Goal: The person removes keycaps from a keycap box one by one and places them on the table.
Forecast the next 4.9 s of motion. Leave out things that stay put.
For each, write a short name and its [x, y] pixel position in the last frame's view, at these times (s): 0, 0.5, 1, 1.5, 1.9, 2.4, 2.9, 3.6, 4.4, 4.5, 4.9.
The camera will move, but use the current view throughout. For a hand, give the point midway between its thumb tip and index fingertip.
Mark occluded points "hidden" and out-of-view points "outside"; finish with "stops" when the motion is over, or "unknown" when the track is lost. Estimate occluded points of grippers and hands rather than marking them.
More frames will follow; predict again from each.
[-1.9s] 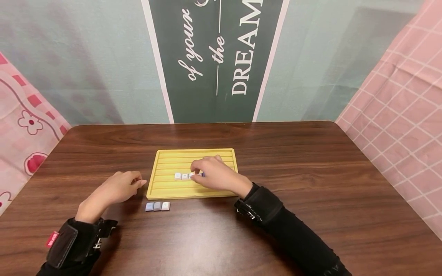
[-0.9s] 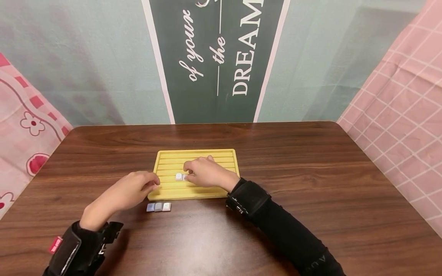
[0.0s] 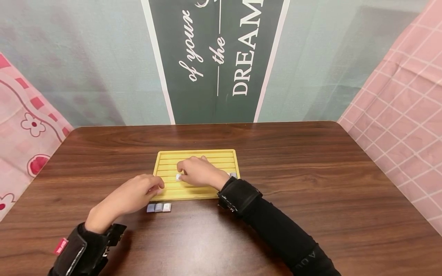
white keycap: [178, 177] [178, 177] [178, 176] [179, 177] [178, 176] [178, 177] [177, 177] [175, 183] [172, 200] [172, 201] [173, 206]
left hand: [164, 192] [164, 190] [153, 185] [153, 190] stops
right hand: [182, 179] [182, 180] [183, 179] [183, 178] [183, 178] [183, 179] [181, 181] [177, 187] [177, 204] [178, 205] [180, 208]

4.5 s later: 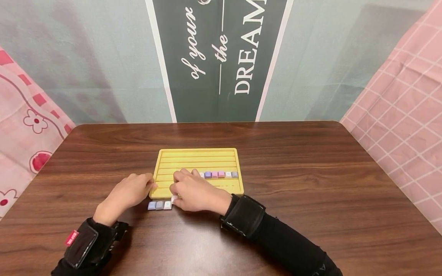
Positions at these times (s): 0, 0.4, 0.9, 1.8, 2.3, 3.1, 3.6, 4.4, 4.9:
right hand: [179, 203] [181, 207] [181, 208] [180, 208] [180, 209] [179, 197] [182, 188] [187, 177] [188, 177]

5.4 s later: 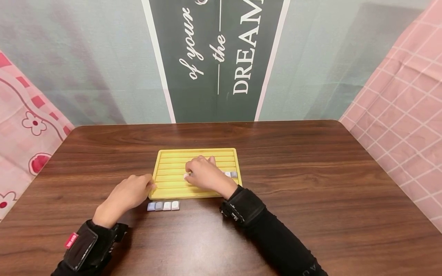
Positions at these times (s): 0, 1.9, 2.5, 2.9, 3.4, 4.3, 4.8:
white keycap: [186, 176] [185, 176] [183, 177] [182, 181] [182, 190] [182, 202] [182, 204]
right hand: [189, 180] [189, 180] [186, 181] [184, 186] [185, 195] [188, 208] [189, 209]

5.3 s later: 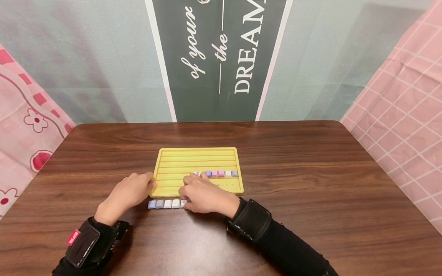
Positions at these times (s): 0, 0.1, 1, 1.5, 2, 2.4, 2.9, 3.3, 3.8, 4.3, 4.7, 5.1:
left hand: [155, 189] [155, 188] [155, 189] [155, 189] [155, 189] [155, 189] [154, 189] [156, 188] [163, 190] [174, 194] [182, 189] [191, 179]
right hand: [190, 209] [190, 209] [193, 198] [210, 182] [225, 172] [236, 167] [243, 167] stops

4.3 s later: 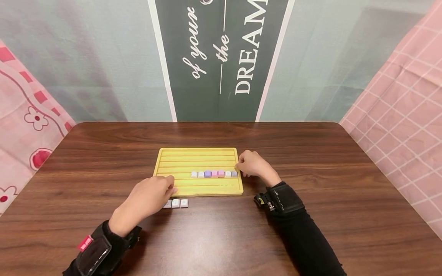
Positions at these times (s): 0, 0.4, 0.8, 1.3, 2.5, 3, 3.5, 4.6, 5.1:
white keycap: [194, 174] [194, 174] [194, 174] [194, 174] [196, 174] [196, 174] [196, 174] [195, 178] [196, 187]
left hand: [174, 193] [182, 189] [191, 179] [197, 176] [193, 172] [192, 172] [196, 174] [196, 181] [197, 190]

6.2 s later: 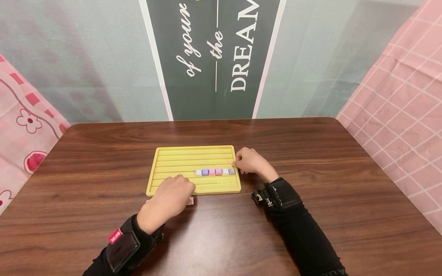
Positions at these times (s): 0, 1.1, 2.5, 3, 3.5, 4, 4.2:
left hand: [188, 201] [189, 203] [197, 185] [199, 176] [198, 172] stops

